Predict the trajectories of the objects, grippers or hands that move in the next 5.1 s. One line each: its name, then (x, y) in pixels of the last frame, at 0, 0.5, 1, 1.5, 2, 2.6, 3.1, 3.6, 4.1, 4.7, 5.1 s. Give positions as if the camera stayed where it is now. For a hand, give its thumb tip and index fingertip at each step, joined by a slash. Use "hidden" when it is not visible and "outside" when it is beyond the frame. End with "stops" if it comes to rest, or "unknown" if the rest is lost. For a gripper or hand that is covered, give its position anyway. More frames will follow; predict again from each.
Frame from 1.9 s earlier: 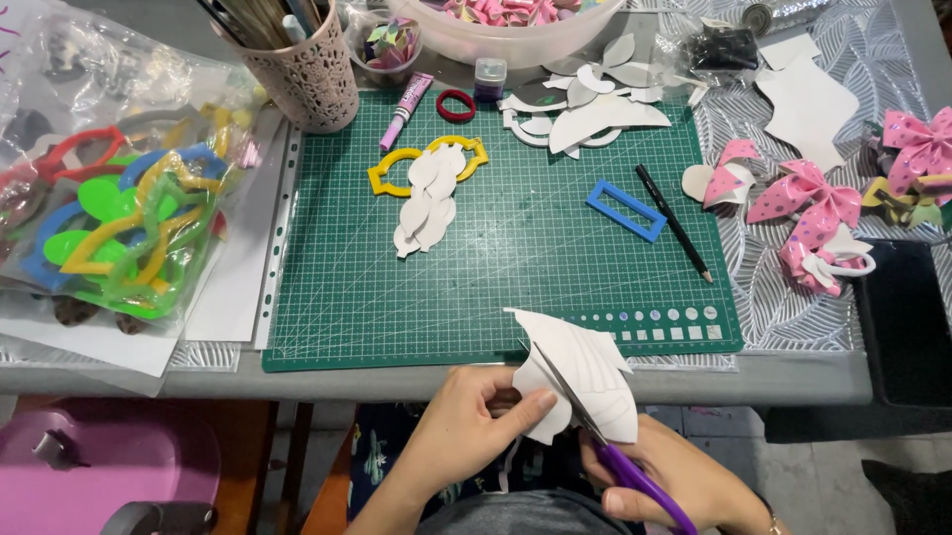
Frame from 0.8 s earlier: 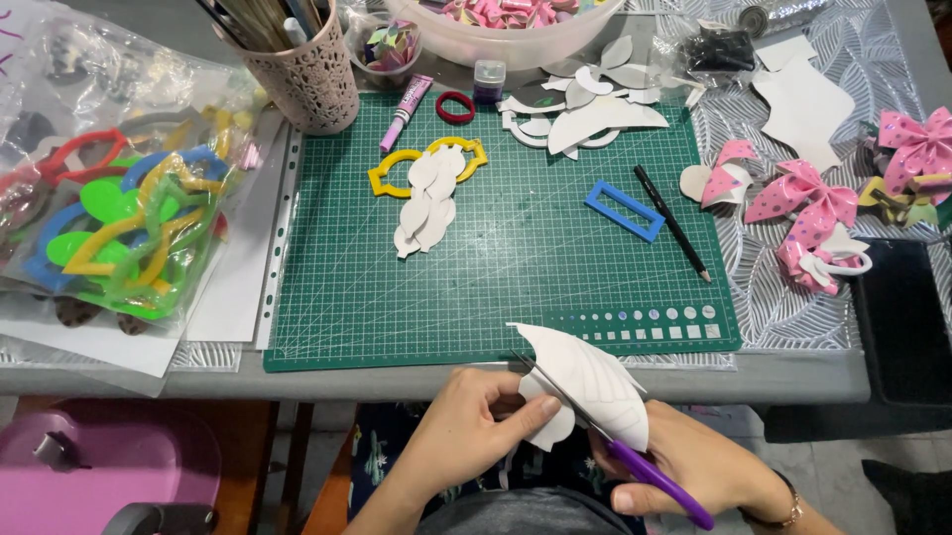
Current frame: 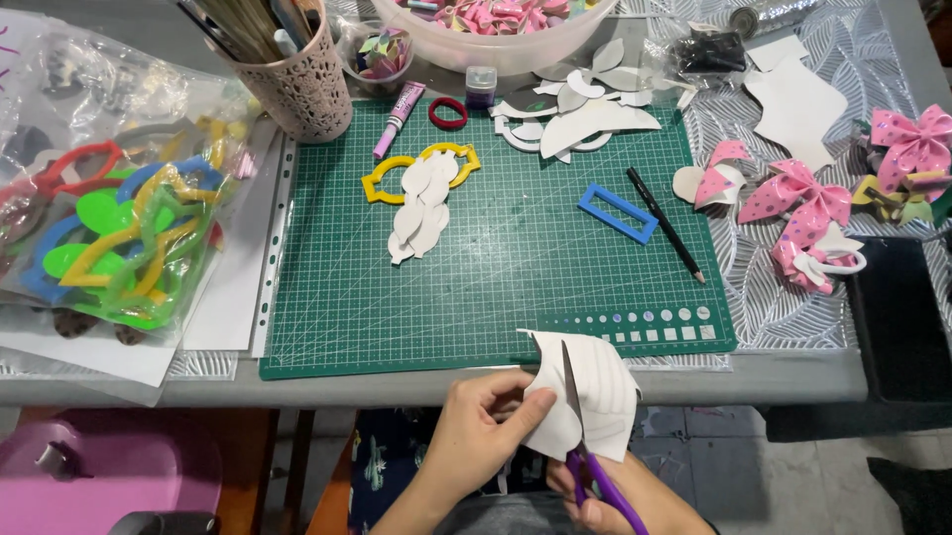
purple-handled scissors: (582, 446) (580, 462) (580, 455) (576, 456) (578, 456) (598, 457) (590, 440) (586, 435) (586, 426) (586, 416) (572, 416)
white sheet with traced bow pattern: (580, 394) (552, 371) (551, 383) (543, 383) (546, 379) (567, 380) (570, 371) (569, 367) (568, 362) (573, 352) (560, 356)
left hand: (553, 395)/(557, 403) (535, 385)/(538, 361) (549, 398)/(514, 419) (542, 400)/(506, 425) (543, 400)/(513, 422) (554, 378)/(540, 387) (552, 378)/(541, 385) (548, 373)/(538, 383) (556, 363)/(561, 366) (561, 350)/(554, 370) (545, 354)/(548, 357)
right hand: (582, 506)/(566, 497) (586, 514)/(572, 511) (568, 506)/(560, 493) (559, 502)/(569, 495) (557, 497)/(571, 500) (578, 500)/(571, 491) (583, 497)/(565, 481) (575, 487)/(564, 482) (557, 479)/(564, 471) (555, 464)/(566, 453) (534, 463)/(546, 445)

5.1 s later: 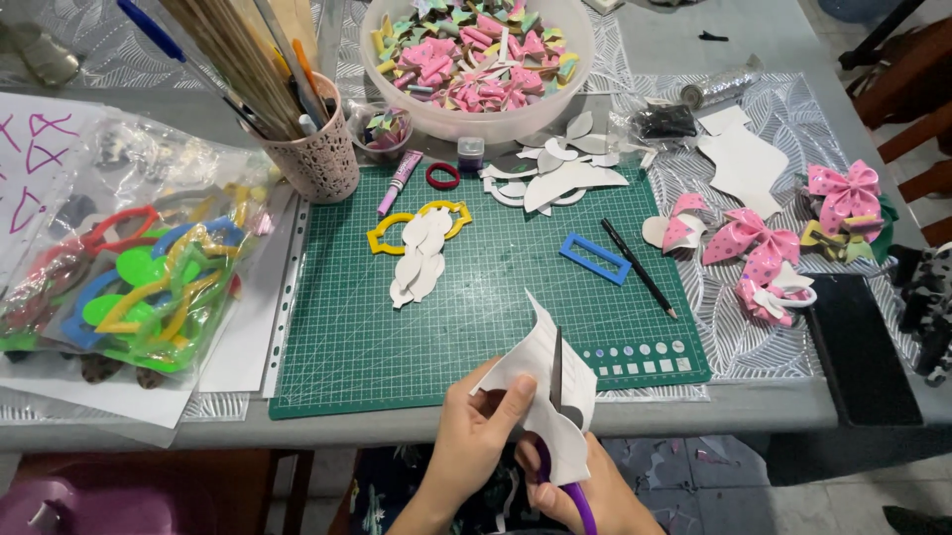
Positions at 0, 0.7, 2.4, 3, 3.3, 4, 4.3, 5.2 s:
white sheet with traced bow pattern: (546, 383) (546, 391) (548, 412) (547, 400) (547, 399) (547, 408) (539, 409) (542, 417)
left hand: (532, 381)/(536, 386) (533, 384)/(527, 407) (528, 387)/(538, 399) (538, 391)/(525, 421) (538, 391)/(531, 418) (540, 397)/(532, 425) (537, 396)/(501, 433) (544, 406)/(502, 439)
right hand: (526, 485)/(538, 473) (543, 487)/(549, 485) (541, 501)/(509, 465) (550, 506)/(539, 496) (546, 499)/(539, 492) (557, 509)/(567, 505) (564, 511)/(563, 501) (579, 505)/(586, 496)

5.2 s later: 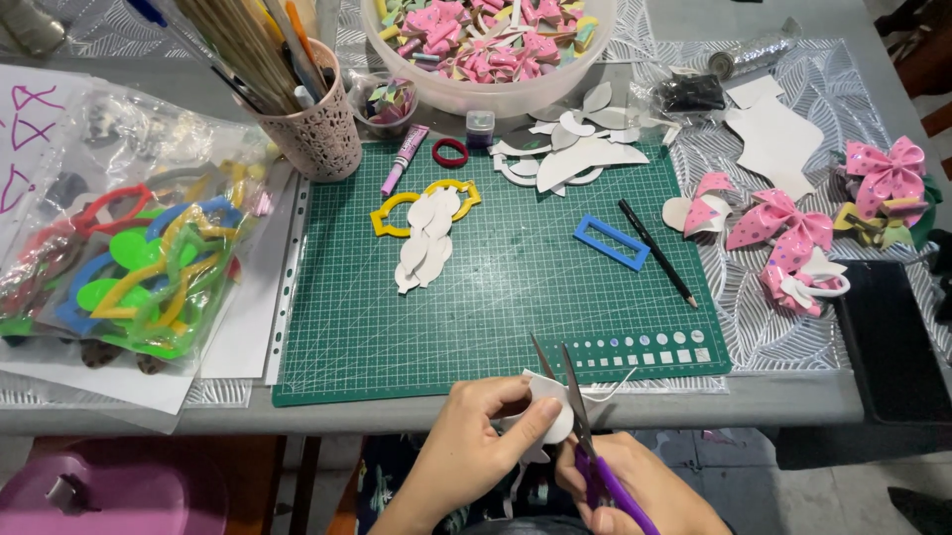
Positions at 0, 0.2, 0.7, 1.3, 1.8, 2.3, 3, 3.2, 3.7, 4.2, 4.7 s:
purple-handled scissors: (586, 443) (588, 445) (594, 445) (580, 436) (578, 429) (577, 424) (588, 426) (589, 426) (602, 406) (582, 397) (573, 410)
white sheet with traced bow pattern: (553, 413) (554, 414) (556, 417) (565, 415) (565, 409) (545, 382) (547, 395) (551, 391) (539, 369) (522, 340) (528, 330)
left hand: (556, 401)/(511, 434) (556, 402)/(510, 435) (558, 401)/(538, 436) (566, 393)/(566, 422) (561, 387)/(569, 413) (539, 370)/(543, 382) (539, 381)/(536, 393) (541, 379)/(539, 390) (497, 354)/(535, 373) (544, 389)/(534, 336) (539, 350)/(537, 364)
right hand: (594, 512)/(599, 496) (605, 517)/(601, 496) (601, 516)/(615, 495) (554, 484)/(557, 497) (547, 476)/(538, 470) (559, 481)/(570, 468) (589, 487)/(604, 473) (577, 479)/(607, 472) (578, 451)/(601, 459) (546, 435)/(574, 450) (540, 448)/(571, 460)

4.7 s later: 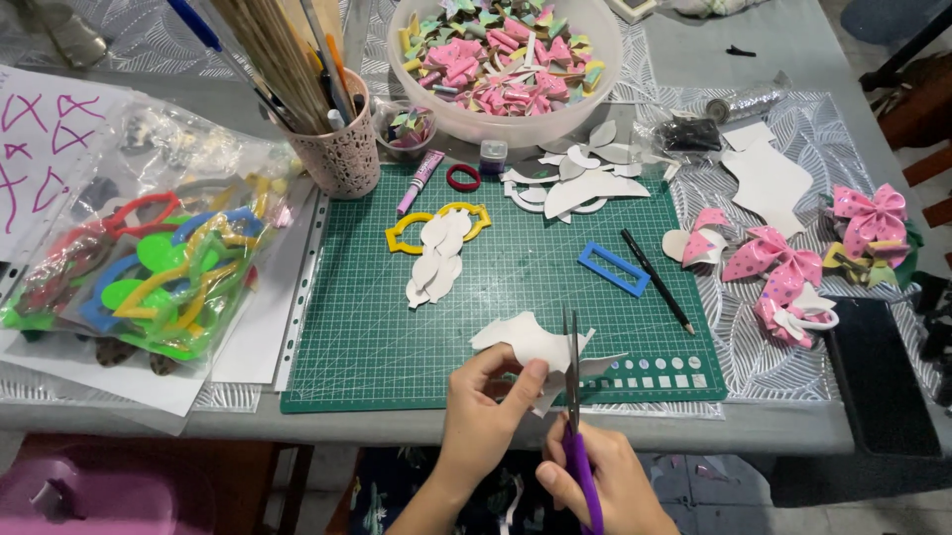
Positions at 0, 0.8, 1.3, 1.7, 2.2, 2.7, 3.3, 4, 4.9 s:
purple-handled scissors: (573, 425) (599, 445) (591, 440) (591, 440) (593, 440) (587, 437) (584, 436) (583, 443) (587, 435)
white sheet with traced bow pattern: (533, 345) (534, 353) (538, 348) (539, 347) (540, 345) (546, 360) (544, 362) (543, 348) (547, 357)
left hand: (542, 365)/(540, 378) (550, 378)/(547, 391) (551, 384)/(533, 407) (553, 386)/(530, 411) (555, 385)/(532, 413) (564, 388)/(540, 418) (560, 388)/(519, 421) (556, 378)/(540, 346) (569, 396)/(544, 344)
right hand: (540, 461)/(569, 475) (608, 517)/(617, 497) (598, 509)/(604, 488) (592, 511)/(605, 488) (587, 504)/(606, 489) (579, 487)/(570, 485) (576, 493)/(570, 487) (570, 488)/(570, 494) (576, 493)/(571, 482)

